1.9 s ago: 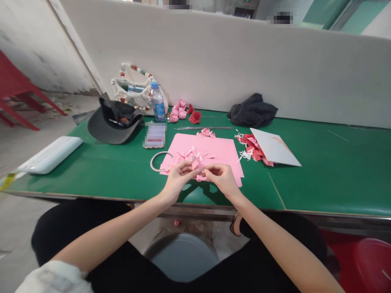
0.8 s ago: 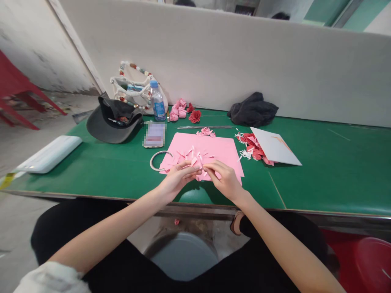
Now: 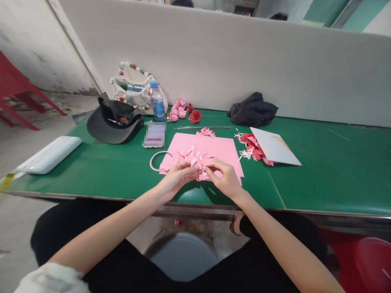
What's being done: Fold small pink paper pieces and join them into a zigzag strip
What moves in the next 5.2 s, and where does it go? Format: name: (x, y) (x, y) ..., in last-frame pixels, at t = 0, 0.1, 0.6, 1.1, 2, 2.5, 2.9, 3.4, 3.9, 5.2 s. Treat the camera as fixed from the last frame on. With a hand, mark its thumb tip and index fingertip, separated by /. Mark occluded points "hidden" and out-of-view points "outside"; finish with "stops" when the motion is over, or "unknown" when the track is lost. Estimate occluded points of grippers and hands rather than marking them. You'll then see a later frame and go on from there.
folded pink paper piece: (197, 166) (197, 166) (197, 169) (196, 166) (198, 169) (198, 168) (202, 169) (202, 167) (200, 168) (202, 178)
left hand: (198, 170)/(194, 167) (198, 169)/(194, 168) (201, 173)/(197, 172) (200, 171)/(196, 171) (200, 171)/(193, 172) (203, 172)/(195, 172) (201, 172)/(200, 170) (205, 175)/(206, 173) (202, 171)/(202, 173) (203, 177)/(204, 179)
right hand: (206, 170)/(202, 171) (206, 170)/(202, 171) (205, 173)/(202, 174) (202, 175)/(199, 167) (216, 163)/(212, 164) (251, 149)/(247, 149) (205, 177)/(201, 166) (204, 172)/(205, 168) (202, 171)/(204, 171) (202, 172)/(200, 173)

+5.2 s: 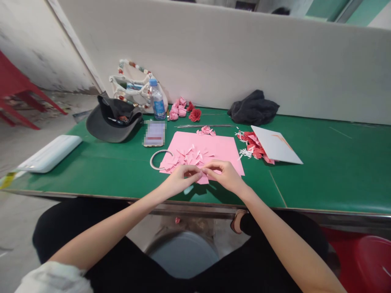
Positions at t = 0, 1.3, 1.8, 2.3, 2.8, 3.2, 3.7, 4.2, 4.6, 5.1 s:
folded pink paper piece: (202, 177) (197, 176) (198, 170) (195, 161) (193, 158) (174, 164) (174, 164) (174, 164) (174, 164) hidden
left hand: (203, 176)/(205, 178) (196, 173)/(197, 179) (196, 159)/(198, 166) (189, 148)/(195, 153) (187, 144)/(195, 146) (178, 135)/(183, 134) (180, 133)/(186, 135) (186, 147)/(185, 148) (176, 151)/(175, 153) (179, 158)/(179, 159)
right hand: (203, 171)/(200, 172) (198, 168)/(196, 171) (197, 155)/(195, 158) (192, 144)/(190, 148) (194, 140)/(190, 141) (242, 131)/(242, 134) (245, 141)/(243, 141) (243, 145)/(239, 143) (248, 150)/(243, 151) (212, 157)/(211, 159)

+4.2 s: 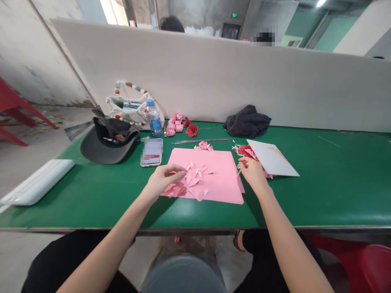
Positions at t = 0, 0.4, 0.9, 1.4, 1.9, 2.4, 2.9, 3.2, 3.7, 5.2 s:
left hand: (187, 175)/(186, 174) (176, 178)/(175, 179) (179, 183)/(179, 184) (195, 195)/(192, 181) (197, 196)/(194, 197) (193, 192)/(192, 193) stops
right hand: (242, 164)/(238, 161) (247, 168)/(242, 168) (212, 179)/(212, 181) (194, 190)/(201, 184) (194, 188)/(196, 188) (193, 188)/(191, 190) stops

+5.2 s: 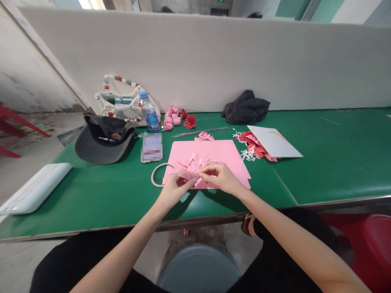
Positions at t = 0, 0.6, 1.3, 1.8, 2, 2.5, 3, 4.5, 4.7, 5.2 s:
folded pink paper piece: (190, 175) (191, 175) (191, 175) (190, 176) (190, 175) (190, 176) (196, 179) (196, 177) (196, 179) (198, 183)
left hand: (200, 180)/(199, 182) (200, 180)/(200, 177) (199, 178)/(195, 185) (198, 179)/(191, 184) (198, 179)/(190, 184) (198, 179)/(190, 184) (199, 181)/(195, 186) (199, 178)/(197, 181) (201, 181)/(201, 180) (200, 182)/(201, 185)
right hand: (199, 176)/(197, 178) (220, 155)/(219, 156) (257, 150)/(252, 148) (257, 148)/(250, 149) (257, 149)/(250, 148) (253, 145)/(249, 144) (203, 181)/(201, 178) (201, 176)/(197, 175) (200, 177)/(197, 178) (198, 178)/(195, 180)

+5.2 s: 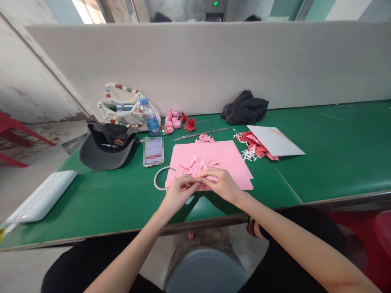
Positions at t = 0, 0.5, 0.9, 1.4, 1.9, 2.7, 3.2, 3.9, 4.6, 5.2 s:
folded pink paper piece: (199, 185) (200, 187) (200, 187) (200, 188) (199, 186) (197, 186) (204, 191) (199, 187) (193, 184) (180, 181)
left hand: (201, 184)/(203, 186) (201, 185)/(203, 188) (201, 185)/(202, 189) (201, 185)/(200, 189) (199, 184)/(200, 185) (199, 183)/(201, 181) (206, 189)/(207, 188) (202, 182)/(202, 183) (197, 178)/(195, 181) (181, 169)/(182, 169)
right hand: (199, 180)/(197, 182) (199, 181)/(197, 184) (199, 182)/(197, 184) (199, 180)/(197, 182) (217, 160)/(216, 162) (237, 146)/(234, 145) (203, 186)/(203, 184) (200, 186)/(202, 181) (199, 192)/(195, 179) (219, 157)/(215, 158)

